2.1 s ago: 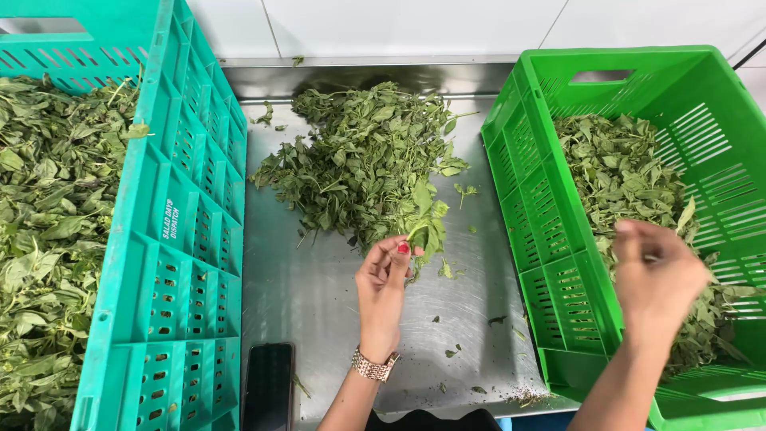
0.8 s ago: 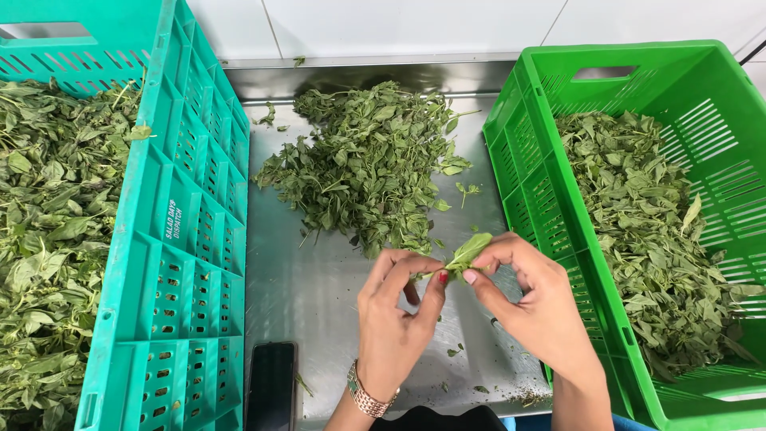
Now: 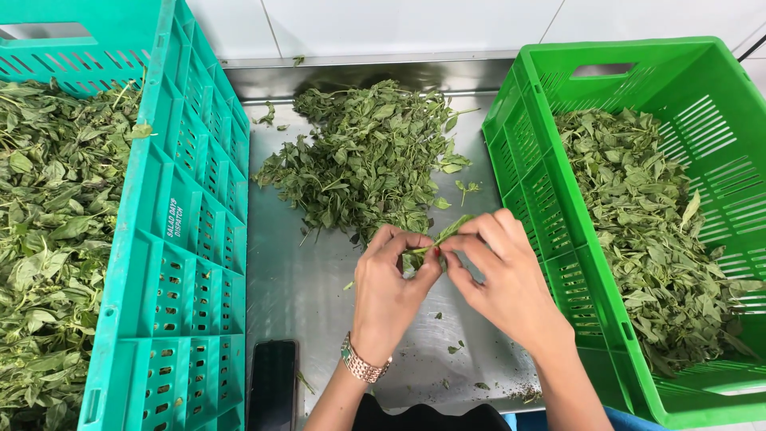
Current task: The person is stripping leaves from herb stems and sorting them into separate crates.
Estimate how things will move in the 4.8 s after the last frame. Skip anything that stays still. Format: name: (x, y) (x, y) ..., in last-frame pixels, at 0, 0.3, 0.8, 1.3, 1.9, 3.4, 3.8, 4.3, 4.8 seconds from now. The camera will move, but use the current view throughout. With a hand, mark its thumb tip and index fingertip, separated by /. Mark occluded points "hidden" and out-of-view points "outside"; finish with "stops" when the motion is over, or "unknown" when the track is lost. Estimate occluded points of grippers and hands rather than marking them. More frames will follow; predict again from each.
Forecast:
herb sprig with long pale stem: (431, 247) (423, 230) (415, 220) (421, 221) (391, 189) (451, 224) (436, 249) (441, 239) (437, 261)
left hand: (430, 256)/(425, 241) (424, 241)/(421, 225) (408, 232)/(411, 219) (413, 226)/(419, 208) (373, 199)/(375, 188) (421, 238)/(435, 208) (427, 254)/(438, 222) (427, 248)/(431, 240) (435, 256)/(433, 251)
right hand: (449, 260)/(449, 245) (443, 243)/(442, 227) (427, 235)/(431, 217) (430, 222)/(441, 212) (446, 221)/(445, 226) (608, 319)/(604, 304) (459, 261)/(451, 245) (451, 251)/(445, 226) (452, 256)/(450, 241)

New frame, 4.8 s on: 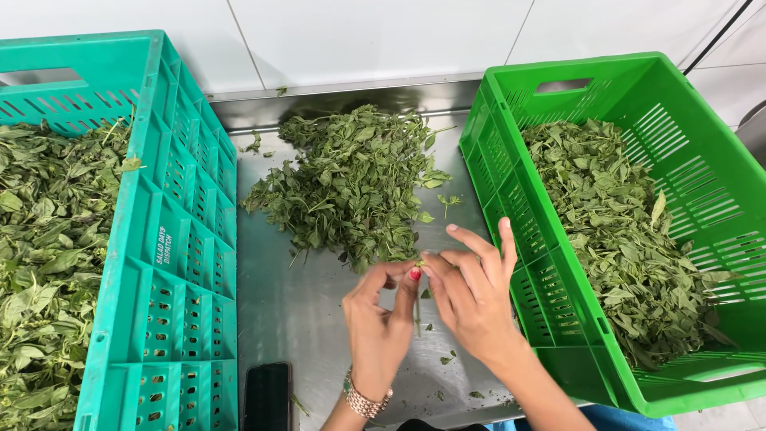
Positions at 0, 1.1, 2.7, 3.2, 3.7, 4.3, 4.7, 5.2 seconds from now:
herb sprig with long pale stem: (418, 275) (436, 287) hidden hidden hidden hidden hidden hidden
left hand: (415, 271)/(413, 266) (425, 288)/(433, 285) (422, 255)/(431, 240) (424, 263)/(434, 253) (361, 289)/(366, 282) (303, 221)/(308, 213) (302, 208)/(302, 201) (312, 244)/(311, 243)
right hand: (431, 270)/(427, 256) (457, 296)/(455, 295) unknown

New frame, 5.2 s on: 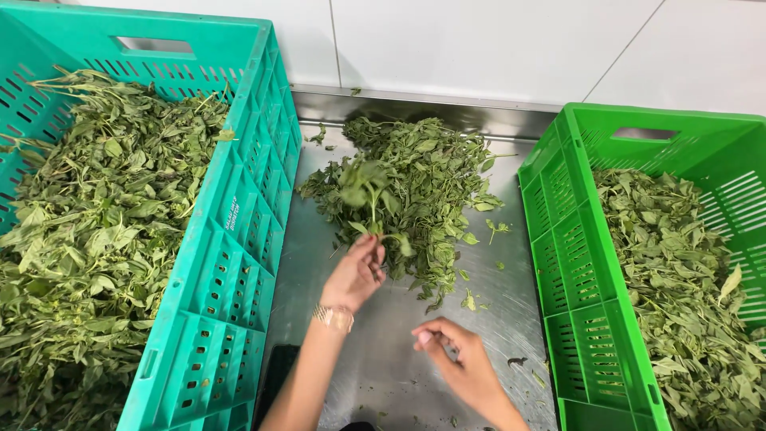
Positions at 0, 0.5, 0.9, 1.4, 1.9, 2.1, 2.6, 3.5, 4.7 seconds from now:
leafy green herb sprig: (370, 208) (395, 247) (436, 251) (417, 271) (375, 273) (356, 276) (361, 281) (318, 288) (333, 279)
handful of plucked herb leaves: hidden hidden hidden hidden hidden hidden hidden (445, 268) (410, 322)
left hand: (372, 240)/(371, 239) (402, 296)/(403, 296) (400, 318)/(404, 289) (388, 303)/(385, 287) (386, 300)/(395, 297) (373, 294)/(381, 292) (367, 298)/(378, 281) (337, 293)/(347, 288) (359, 292)/(358, 289)
right hand: (425, 339)/(419, 334) (421, 285)/(419, 273) (428, 285)/(421, 278) (413, 299)/(412, 291) (400, 300)/(400, 286) (399, 307)/(396, 291) (416, 300)/(408, 299) (443, 280)/(438, 283) (402, 288)/(399, 297)

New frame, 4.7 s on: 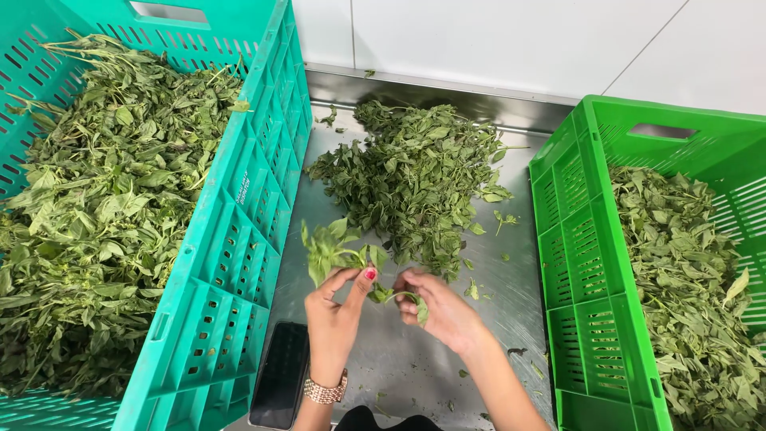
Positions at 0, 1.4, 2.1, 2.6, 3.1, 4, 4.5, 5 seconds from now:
leafy green herb sprig: (345, 261) (345, 255) (368, 251) (372, 253) (377, 256) (373, 252) (380, 252) (370, 242)
handful of plucked herb leaves: (419, 308) hidden (433, 306) (435, 309) hidden hidden hidden (403, 306)
left hand: (370, 274)/(369, 272) (356, 269)/(366, 263) (375, 282)/(381, 277) (376, 283)/(379, 279) (377, 282)/(382, 279) (377, 285)/(379, 279) (373, 279)/(375, 277) (368, 273)/(374, 268)
right hand: (413, 273)/(409, 283) (395, 309)/(390, 298) (432, 278)/(426, 281) (413, 270)/(406, 266) (404, 289)/(385, 268) (390, 289)/(393, 283) (389, 287)/(392, 280) (387, 278)/(389, 280)

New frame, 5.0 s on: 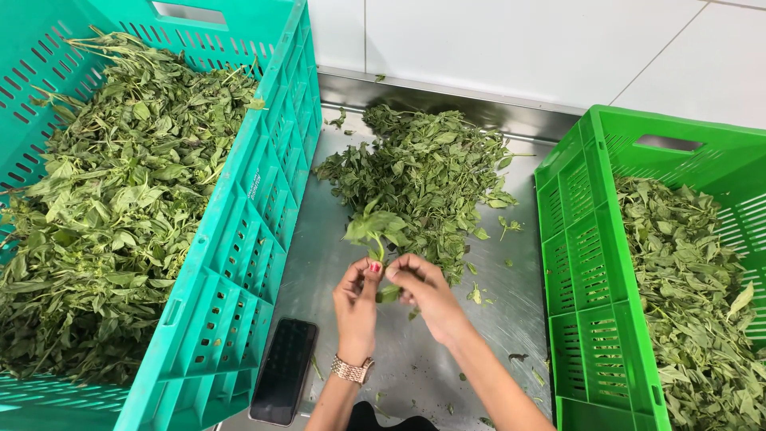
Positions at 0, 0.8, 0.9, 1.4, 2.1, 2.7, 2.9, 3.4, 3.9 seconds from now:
leafy green herb sprig: (377, 238) (366, 238) (367, 238) (364, 242) (379, 237) (379, 234) (380, 235) (364, 241) (391, 230)
handful of plucked herb leaves: (407, 302) (415, 282) (414, 282) (403, 280) (417, 276) (429, 272) (429, 275) (436, 292) (446, 289)
right hand: (392, 274)/(394, 276) (410, 261)/(407, 257) (410, 259)/(406, 258) (375, 269)/(375, 260) (386, 262)/(387, 259) (426, 244)/(420, 246) (432, 232)/(422, 247) (424, 238)/(411, 250) (437, 250)/(423, 244)

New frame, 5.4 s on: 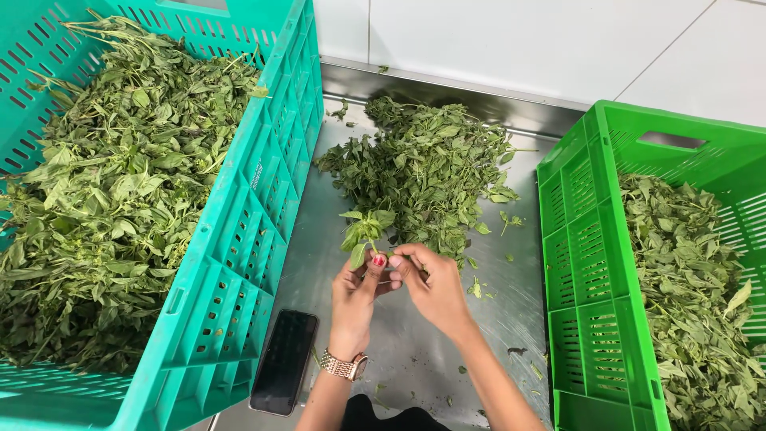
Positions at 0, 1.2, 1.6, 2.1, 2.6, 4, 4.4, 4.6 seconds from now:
leafy green herb sprig: (369, 236) (383, 252) (405, 252) (401, 251) (409, 256) (396, 262) (393, 269) (398, 259)
left hand: (378, 258)/(386, 257) (393, 275)/(394, 275) (404, 276)/(408, 258) (402, 278)/(408, 266) (397, 286)/(400, 268) (387, 278)/(389, 272) (385, 285)/(383, 280) (382, 268)/(383, 265)
right hand: (395, 261)/(393, 255) (690, 232)/(696, 234) (729, 267)/(711, 260) (549, 243)/(547, 238) (415, 268)/(423, 247) (400, 281)/(409, 273) (407, 294)/(407, 282) (402, 296)/(395, 271)

